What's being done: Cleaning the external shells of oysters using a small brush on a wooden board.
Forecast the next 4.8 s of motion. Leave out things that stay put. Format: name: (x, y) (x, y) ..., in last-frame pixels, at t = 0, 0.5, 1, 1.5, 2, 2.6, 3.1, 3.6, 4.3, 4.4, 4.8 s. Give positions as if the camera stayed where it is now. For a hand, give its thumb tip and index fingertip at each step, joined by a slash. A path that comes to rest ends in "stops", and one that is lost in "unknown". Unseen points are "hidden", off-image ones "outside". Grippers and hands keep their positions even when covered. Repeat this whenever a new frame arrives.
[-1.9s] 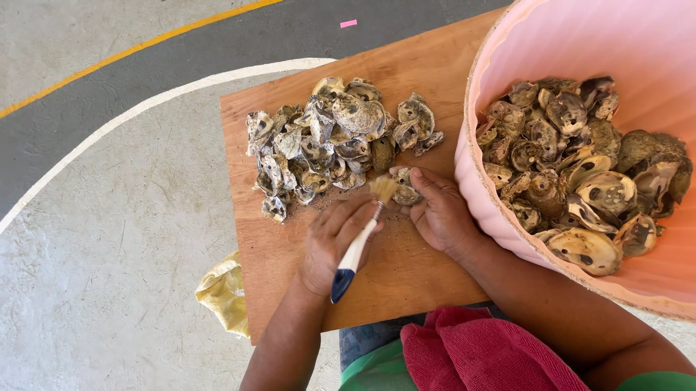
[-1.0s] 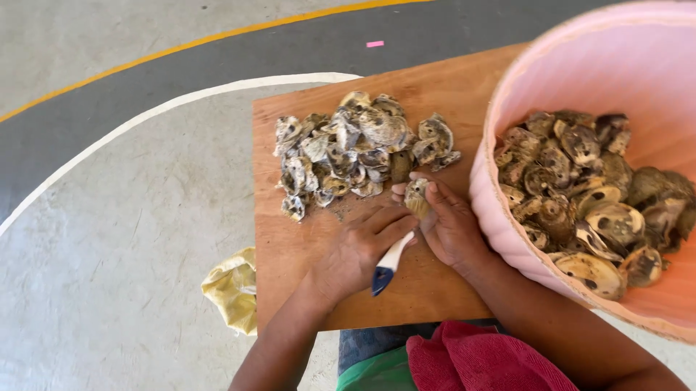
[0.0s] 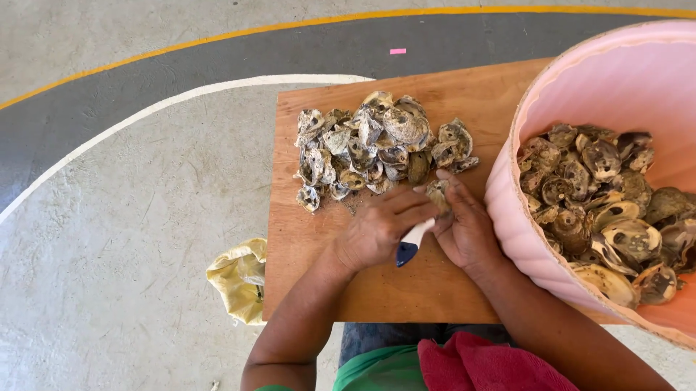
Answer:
small brush with white and blue handle: (418, 231) (423, 231) (419, 222) (405, 213) (414, 222) (400, 211) (401, 212) (389, 200) (390, 201) (395, 195) (404, 200)
left hand: (427, 231)/(436, 213) (431, 229)/(437, 214) (432, 231)/(434, 219) (427, 218)/(425, 204) (427, 231)/(426, 217) (425, 215)/(424, 201) (427, 218)/(425, 205) (420, 204)/(415, 199) (422, 205)/(420, 193) (418, 197)/(414, 185) (423, 203)/(421, 197)
right hand: (453, 190)/(436, 176) (451, 190)/(434, 178) (460, 183)/(433, 177) (461, 183)/(432, 179) (461, 182)/(432, 177) (461, 183)/(433, 176) (462, 184)/(430, 179) (460, 187)/(425, 186) (462, 186)/(424, 188) (463, 185)/(426, 187) (468, 181)/(433, 178)

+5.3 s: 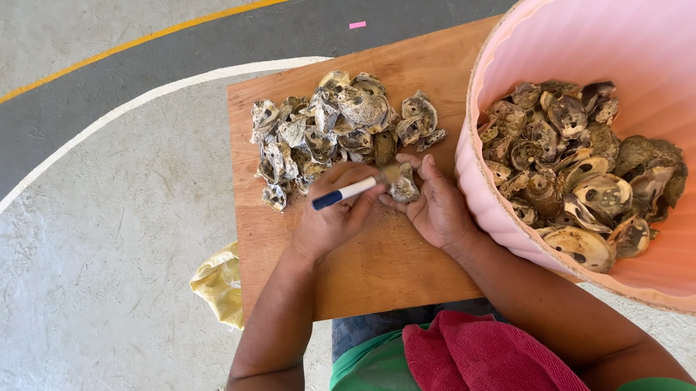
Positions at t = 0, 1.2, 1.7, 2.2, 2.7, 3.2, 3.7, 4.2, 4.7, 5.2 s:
small brush with white and blue handle: (358, 188) (371, 197) (348, 175) (356, 188) (343, 178) (350, 195) (375, 203) (369, 196) (366, 201) (377, 206)
left hand: (386, 191)/(385, 183) (396, 196)/(390, 188) (375, 174)/(368, 165) (386, 184)/(379, 178) (369, 181)/(366, 173) (384, 206)/(383, 194) (399, 202)/(392, 190) (391, 191)/(382, 178) (393, 193)/(387, 181) (401, 204)/(394, 189)
right hand: (434, 157)/(400, 158) (433, 159)/(397, 162) (428, 164)/(391, 166) (430, 163)/(395, 163) (407, 181)/(396, 167) (426, 165)/(393, 173) (431, 163)/(394, 171) (430, 164)/(394, 170) stops

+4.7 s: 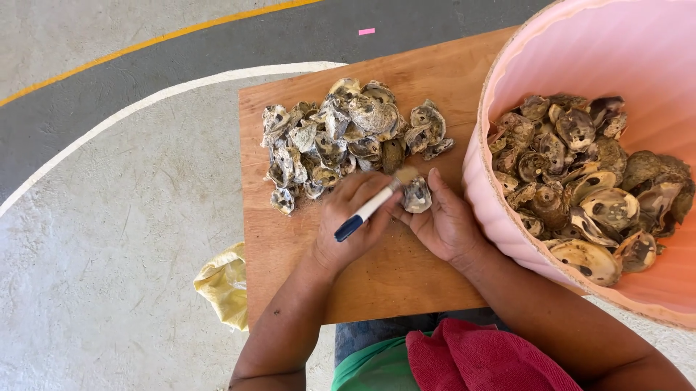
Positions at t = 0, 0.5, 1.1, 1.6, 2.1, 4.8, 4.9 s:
small brush with white and blue handle: (374, 204) (384, 210) (376, 197) (373, 197) (383, 202) (204, 257) (242, 248)
left hand: (401, 197)/(395, 185) (409, 208)/(402, 193) (397, 190)/(391, 180) (398, 192)/(390, 180) (403, 196)/(395, 186) (212, 246)/(201, 236) (257, 234)/(247, 219)

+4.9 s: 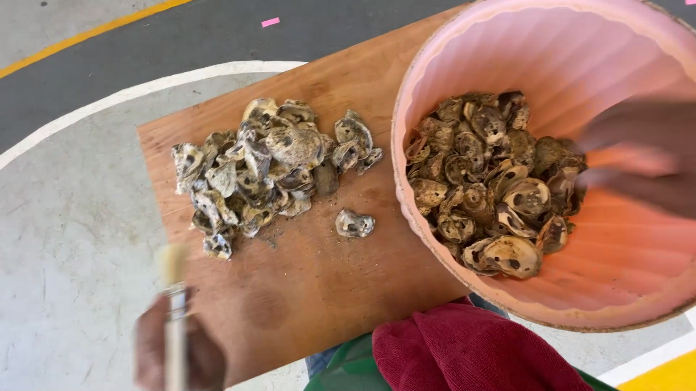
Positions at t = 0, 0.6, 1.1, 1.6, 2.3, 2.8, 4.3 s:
small brush with white and blue handle: (175, 337) (316, 277) (328, 271) (312, 245) (319, 257) (319, 266) (290, 252)
small gray-white oyster shell: (355, 224) (355, 224) (364, 231) (343, 200) stops
brown oyster shell with spotted cream interior: (526, 198) (550, 164) outside (362, 282) (360, 228) (363, 231) (354, 242)
left hand: (190, 315)/(173, 301) (339, 260)/(332, 233) (348, 266)/(347, 243) (328, 235)/(322, 218) (342, 256)/(338, 238) (335, 251)/(330, 236) (316, 240)/(311, 234)
right hand: (559, 201)/(551, 162) (558, 174)/(551, 156) outside/(442, 380) (365, 281)/(356, 275) (382, 225)/(360, 213) (385, 229)/(365, 214) (371, 246)/(360, 229)

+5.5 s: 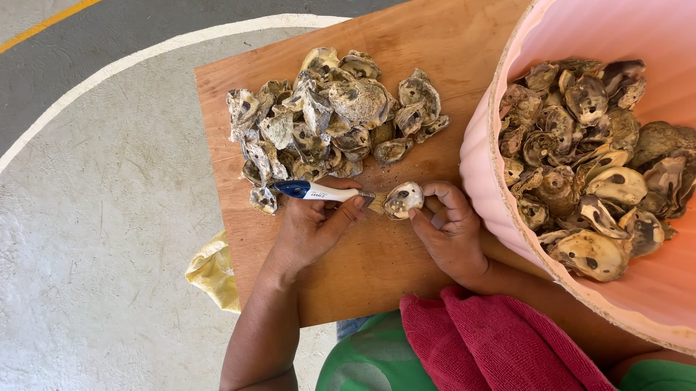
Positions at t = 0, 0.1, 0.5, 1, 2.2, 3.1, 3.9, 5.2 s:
small brush with white and blue handle: (332, 194) (334, 195) (335, 199) (340, 202) (335, 202) (354, 218) (349, 207) (364, 227)
left hand: (358, 206)/(358, 190) (359, 206)/(359, 191) (359, 210)/(363, 194) (366, 211)/(367, 194) (365, 198)/(361, 189) (383, 222)/(378, 205) (378, 215)/(374, 200) (389, 228)/(383, 211)
right hand: (412, 213)/(418, 195) (411, 214)/(418, 195) (412, 211)/(416, 192) (434, 199)/(402, 189) (419, 210)/(402, 190) (411, 220)/(401, 198) (424, 200)/(405, 175) (433, 195)/(399, 187)

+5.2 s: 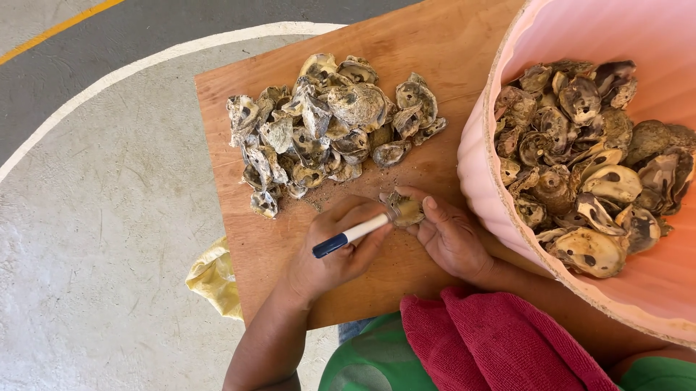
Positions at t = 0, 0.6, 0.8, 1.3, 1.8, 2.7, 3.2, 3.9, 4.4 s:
small brush with white and blue handle: (365, 228) (348, 226) (355, 220) (355, 224) (356, 227) (352, 214) (359, 233) (355, 230) (363, 223)
left hand: (390, 228)/(384, 212) (374, 219)/(371, 209) (382, 224)/(379, 210) (383, 221)/(378, 212) (381, 226)/(379, 210) (382, 211)/(374, 208) (385, 222)/(379, 214) (380, 226)/(376, 215) (386, 234)/(383, 219)

